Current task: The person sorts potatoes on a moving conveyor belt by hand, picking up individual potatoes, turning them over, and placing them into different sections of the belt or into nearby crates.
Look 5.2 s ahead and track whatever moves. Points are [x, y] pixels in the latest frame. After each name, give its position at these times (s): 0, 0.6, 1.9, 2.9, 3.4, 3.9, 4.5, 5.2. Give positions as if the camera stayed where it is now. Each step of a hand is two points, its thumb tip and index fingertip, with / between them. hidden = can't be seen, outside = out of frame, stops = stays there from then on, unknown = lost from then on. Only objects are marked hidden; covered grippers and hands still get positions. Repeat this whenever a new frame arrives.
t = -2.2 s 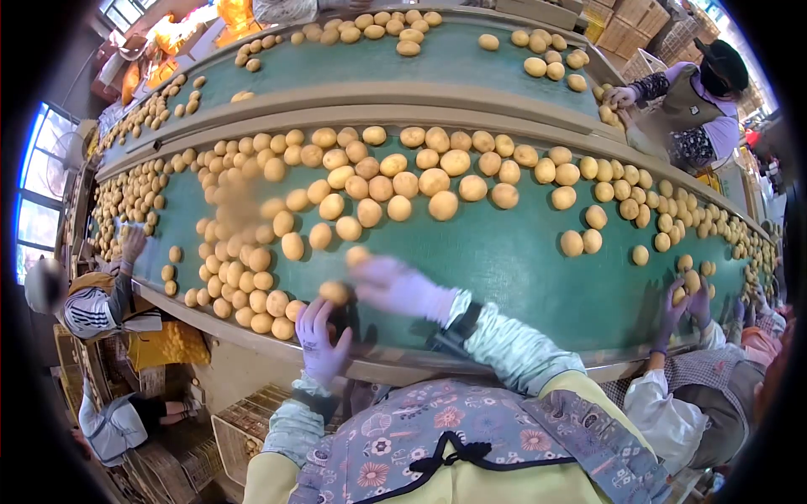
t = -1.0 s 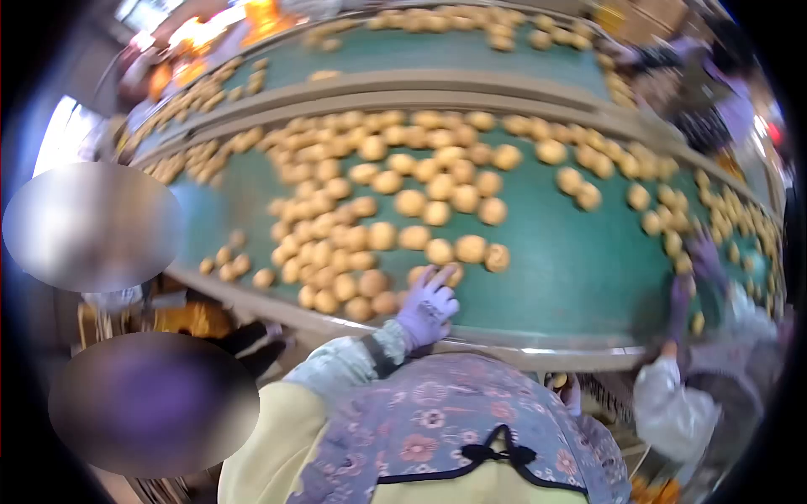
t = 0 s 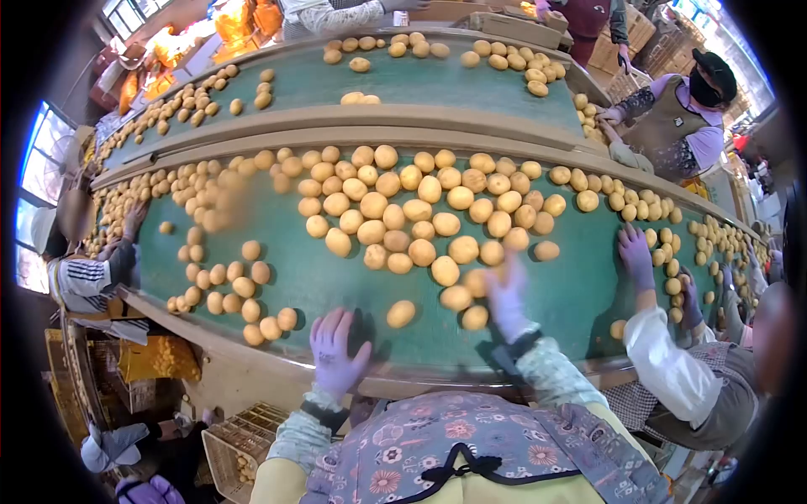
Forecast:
brownish potato: hidden hidden hidden hidden hidden hidden [209, 206] [168, 224]
left hand: [365, 341]/[346, 310] [309, 332]/[288, 301] [198, 298]/[187, 281] [192, 301]/[195, 292] [158, 295]/[152, 275] [145, 289]/[140, 272] [134, 283]/[129, 266] [121, 275]/[118, 264]
right hand: [484, 272]/[512, 246] [398, 161]/[410, 150] [282, 166]/[292, 151] [359, 379]/[353, 375] [239, 339]/[242, 333] [161, 244]/[174, 221] [202, 195]/[215, 189] [164, 218]/[171, 218]

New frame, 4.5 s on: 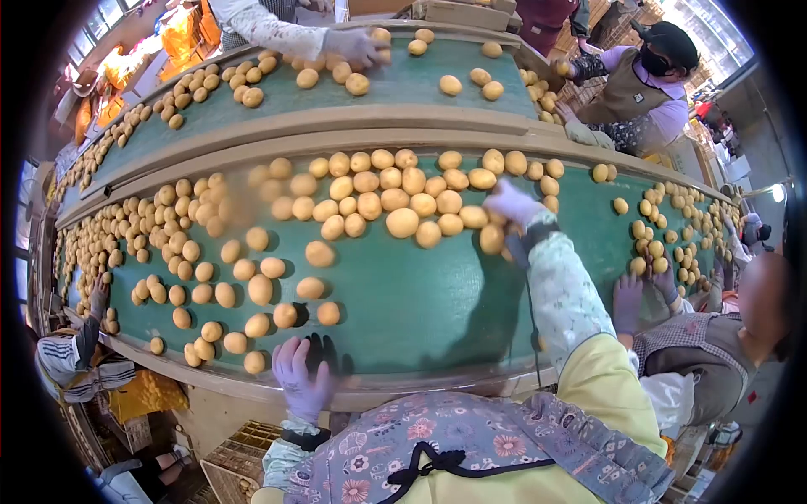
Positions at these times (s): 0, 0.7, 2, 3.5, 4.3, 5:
brownish potato: [497, 214] [414, 245] hidden hidden hidden hidden
left hand: [323, 363]/[305, 338] [255, 357]/[242, 340] [242, 368]/[249, 359] [121, 322]/[116, 311] [96, 284]/[96, 283] [82, 300]/[78, 295]
right hand: [485, 199]/[492, 192] [399, 237]/[402, 234] [409, 384]/[403, 376] [211, 313]/[223, 303] [165, 244]/[170, 230] [134, 292]/[148, 276]

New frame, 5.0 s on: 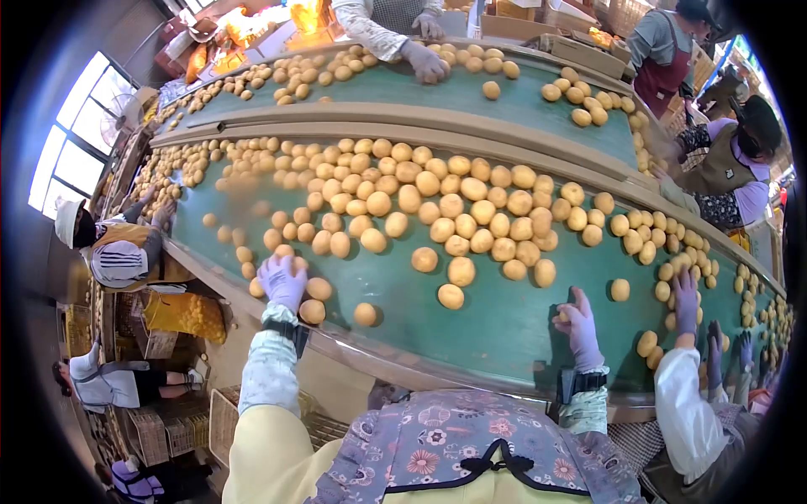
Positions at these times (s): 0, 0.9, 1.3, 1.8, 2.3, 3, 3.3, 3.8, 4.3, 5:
yellow potato: [564, 318] [480, 439] hidden hidden hidden hidden hidden hidden hidden hidden
left hand: [311, 265]/[301, 254] [314, 304]/[312, 285] [287, 302]/[288, 291] [254, 289]/[255, 281] [230, 280]/[231, 270] [203, 264]/[204, 255] [197, 259]/[197, 251] [184, 250]/[182, 239] [181, 244]/[180, 234] [171, 237]/[171, 228]
right hand: [562, 303]/[568, 284] [479, 422]/[472, 418] [492, 384]/[485, 379] [455, 317]/[487, 317] [268, 252]/[293, 235] [294, 302]/[315, 299] [276, 294]/[291, 291] [251, 284]/[267, 280] [237, 275]/[251, 270] [222, 210]/[234, 205]

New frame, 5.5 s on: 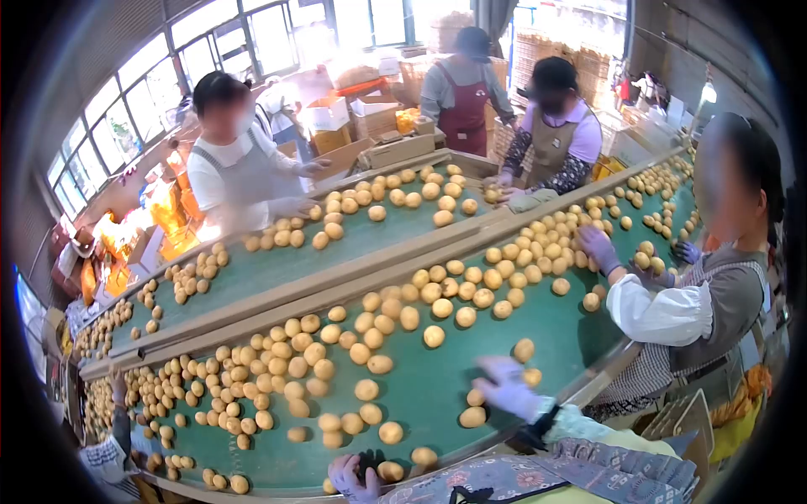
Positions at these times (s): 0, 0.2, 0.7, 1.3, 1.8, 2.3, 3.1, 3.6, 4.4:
left hand: [375, 464]/[359, 450] [405, 456]/[389, 433] [301, 467]/[294, 462] [236, 429]/[228, 411] [146, 460]/[142, 445] [143, 454]/[144, 440] [164, 447]/[156, 434] [185, 473]/[185, 466] [182, 485]/[182, 472]
right hand: [474, 384]/[477, 363] [515, 378]/[528, 357] [331, 439]/[333, 411] [333, 460]/[332, 446] [352, 433]/[357, 416] [340, 412]/[357, 394] [232, 349]/[234, 338] [192, 427]/[198, 422] outside

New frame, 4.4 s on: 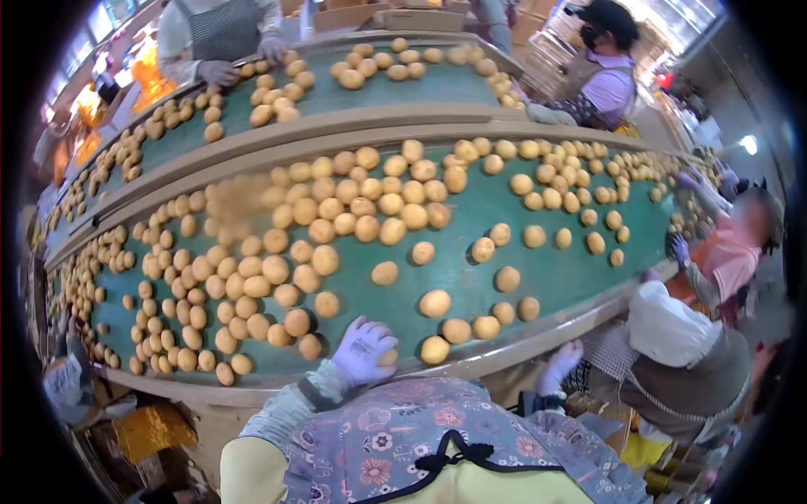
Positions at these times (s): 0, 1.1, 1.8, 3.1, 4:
left hand: [394, 365]/[398, 338] [208, 301]/[203, 279] [166, 311]/[159, 301] [133, 343]/[122, 321] [95, 315]/[90, 301]
right hand: [563, 333]/[564, 327] [237, 217]/[235, 203] [207, 292]/[211, 277] [260, 330]/[287, 318] [154, 284]/[153, 261]

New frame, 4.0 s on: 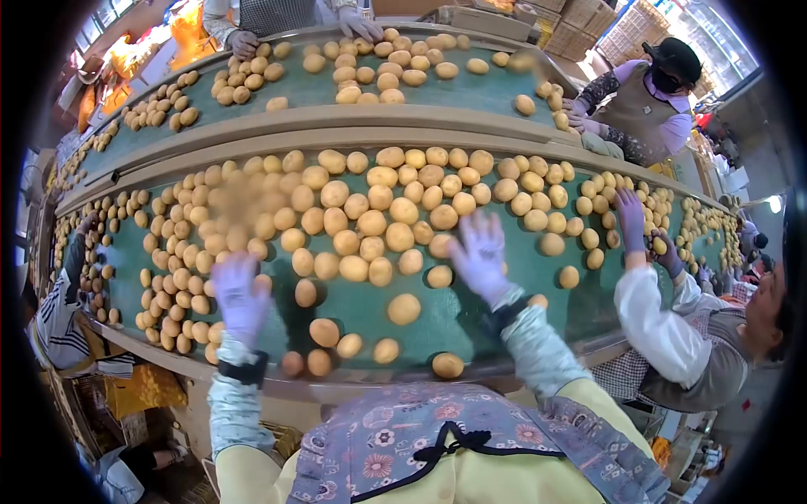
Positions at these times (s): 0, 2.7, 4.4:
left hand: [262, 286]/[258, 258] [160, 341]/[157, 327] [119, 298]/[121, 276]
right hand: [447, 248]/[458, 217] [304, 379]/[320, 374] [125, 287]/[131, 273]

